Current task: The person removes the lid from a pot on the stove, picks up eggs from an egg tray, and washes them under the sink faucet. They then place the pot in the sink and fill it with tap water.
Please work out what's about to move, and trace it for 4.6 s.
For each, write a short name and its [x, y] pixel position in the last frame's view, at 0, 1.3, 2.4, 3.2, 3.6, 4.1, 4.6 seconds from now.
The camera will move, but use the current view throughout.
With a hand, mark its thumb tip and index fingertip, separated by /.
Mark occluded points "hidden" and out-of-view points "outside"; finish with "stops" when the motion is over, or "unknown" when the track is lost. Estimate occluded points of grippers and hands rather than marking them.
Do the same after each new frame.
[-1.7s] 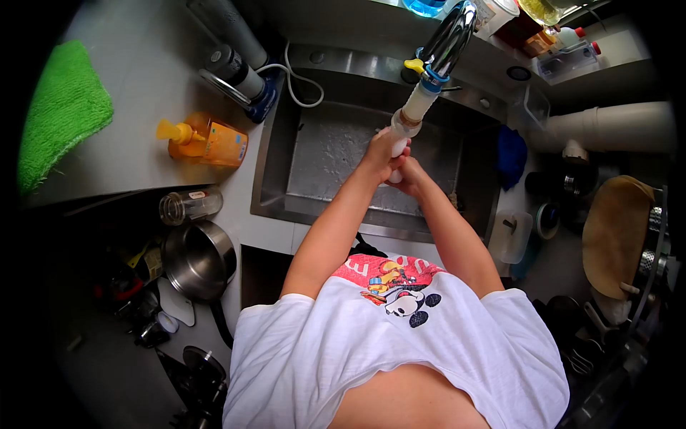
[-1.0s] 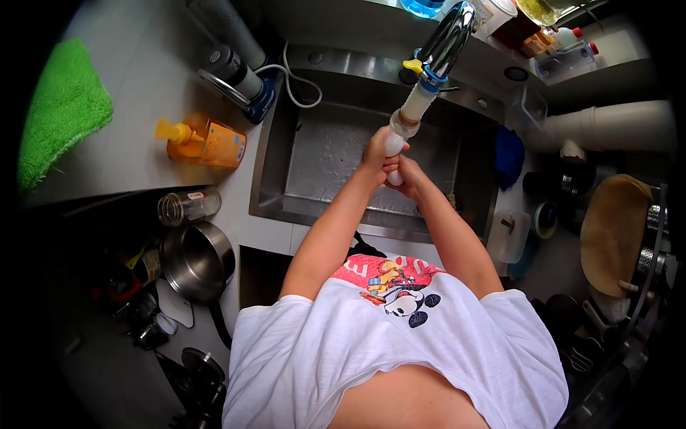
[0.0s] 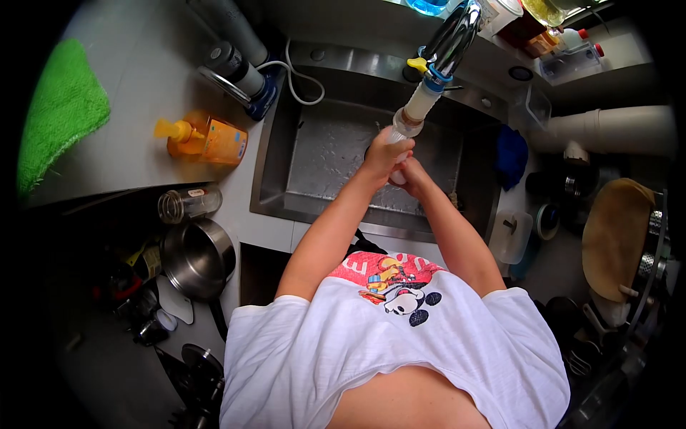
white egg: [398, 177] [388, 166] [388, 148] [396, 157] [386, 143] [384, 147] [386, 149]
white egg: [397, 140] [382, 157] [345, 162] [372, 152] [371, 157] [342, 170] [359, 159]
white egg: hidden [381, 139] [355, 139] [383, 142] [367, 144] [348, 147] [360, 136]
left hand: [406, 135]/[406, 132] [392, 161]/[383, 163] [352, 134]/[357, 141] [394, 154]/[381, 142] [383, 164]/[368, 155] [347, 143]/[348, 149] [352, 130]/[363, 136]
right hand: [393, 152]/[385, 154] [389, 134]/[378, 136] [381, 133]/[380, 138] [387, 134]/[379, 143] [387, 129]/[376, 140] [382, 142]/[375, 143] [378, 135]/[372, 141]

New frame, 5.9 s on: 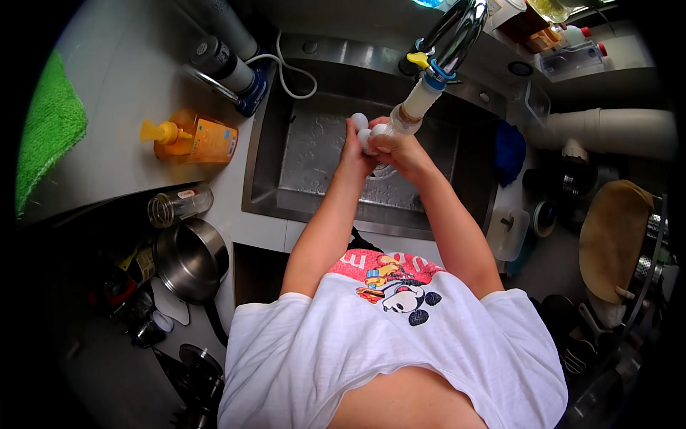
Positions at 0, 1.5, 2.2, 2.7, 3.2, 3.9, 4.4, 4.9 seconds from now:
white egg: [382, 136] [439, 107] [418, 127] [404, 148] [411, 151] [399, 142] [397, 149] [393, 146]
white egg: [367, 140] [394, 158] [373, 147] [380, 148] [380, 135] [380, 120] [388, 121] [380, 117]
white egg: [359, 122] [391, 134] [376, 119] [392, 127] [400, 122] [390, 121] [381, 136] [377, 134]
left hand: [344, 118]/[379, 122] [375, 119]/[396, 130] [367, 113]/[375, 123] [389, 116]/[397, 125] [390, 105]/[396, 106] [375, 105]/[377, 110] [372, 114]/[372, 113] [340, 151]/[333, 115]
right hand: [376, 126]/[374, 125] [439, 88]/[447, 85] [416, 104]/[412, 98] [400, 120]/[388, 123] [415, 124]/[400, 127] [395, 118]/[390, 110] [392, 117]/[383, 128] [383, 114]/[379, 123]

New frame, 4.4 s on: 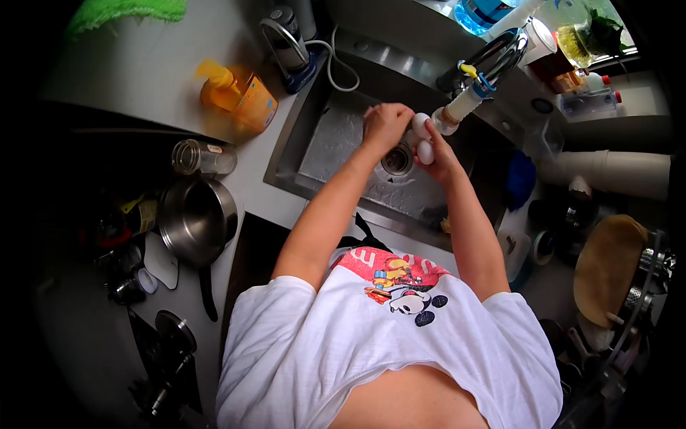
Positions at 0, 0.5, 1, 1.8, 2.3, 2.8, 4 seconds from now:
steel saucepan with black handle: [198, 220] [198, 220] [195, 217] [218, 215] [329, 159] [388, 135] [390, 138]
white egg: [426, 152] [423, 148] [416, 147] [421, 149] [448, 154] [461, 190] hidden
white egg: [422, 125] [417, 118] [415, 117] [417, 119] [440, 126] [454, 169] [440, 192]
white egg: [414, 137] [411, 145] [395, 155] [402, 158] [442, 158] hidden [435, 193]
left hand: [412, 115]/[411, 114] [376, 141]/[375, 109] [213, 235]/[186, 222] [231, 298]/[226, 296] [303, 257]/[294, 252] [364, 210]/[355, 207] [378, 203]/[368, 198]
right hand: [428, 122]/[416, 132] [422, 117]/[413, 126] [416, 115]/[407, 123] [419, 120]/[411, 127] [445, 127]/[438, 127] [453, 171]/[455, 172] [428, 208]/[436, 188]

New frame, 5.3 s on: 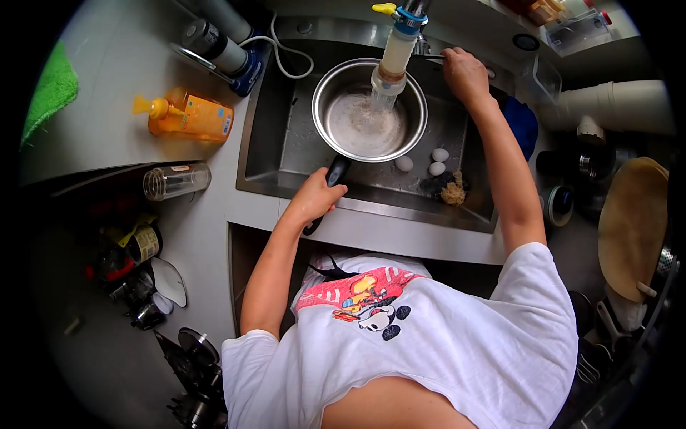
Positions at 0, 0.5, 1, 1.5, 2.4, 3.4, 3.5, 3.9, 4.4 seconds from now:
steel saucepan with black handle: [370, 110] [369, 115] [358, 114] [371, 125] [372, 131] [363, 103] [363, 102] [354, 108] [351, 111]
white egg: [404, 163] [424, 153] [439, 146] [450, 140] [453, 164] stops
left hand: [346, 188]/[336, 184] [341, 196]/[330, 189] [338, 195]/[328, 192] [348, 204]/[338, 202] [353, 212]/[342, 210] [330, 204]/[318, 198] [332, 202]/[324, 196] [347, 205]/[345, 198] [347, 210]/[337, 205]
right hand: [449, 61]/[446, 55] [446, 64]/[444, 51] [390, 146]/[392, 135] [453, 146]/[453, 133] [453, 166]/[460, 161] [427, 106]/[425, 105] [428, 103]/[425, 101] [416, 95]/[415, 94] [437, 76]/[427, 77]

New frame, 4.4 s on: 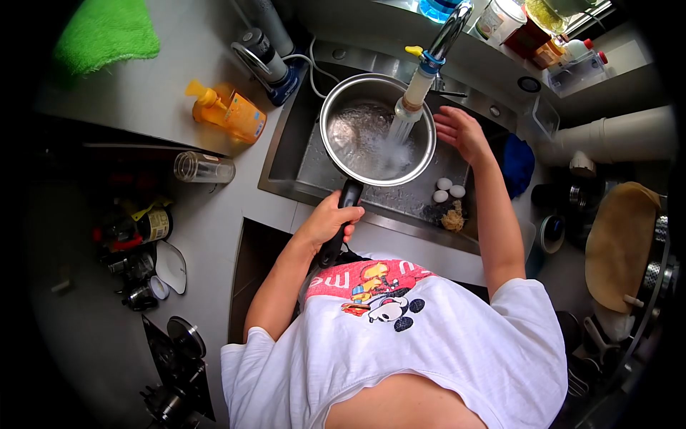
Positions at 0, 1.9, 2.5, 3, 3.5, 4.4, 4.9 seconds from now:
right hand: [448, 110]/[440, 111] [472, 82]/[460, 95] [472, 80]/[460, 95] [472, 77]/[458, 95] [471, 74]/[455, 95] [475, 54]/[462, 79] [443, 149]/[429, 151]

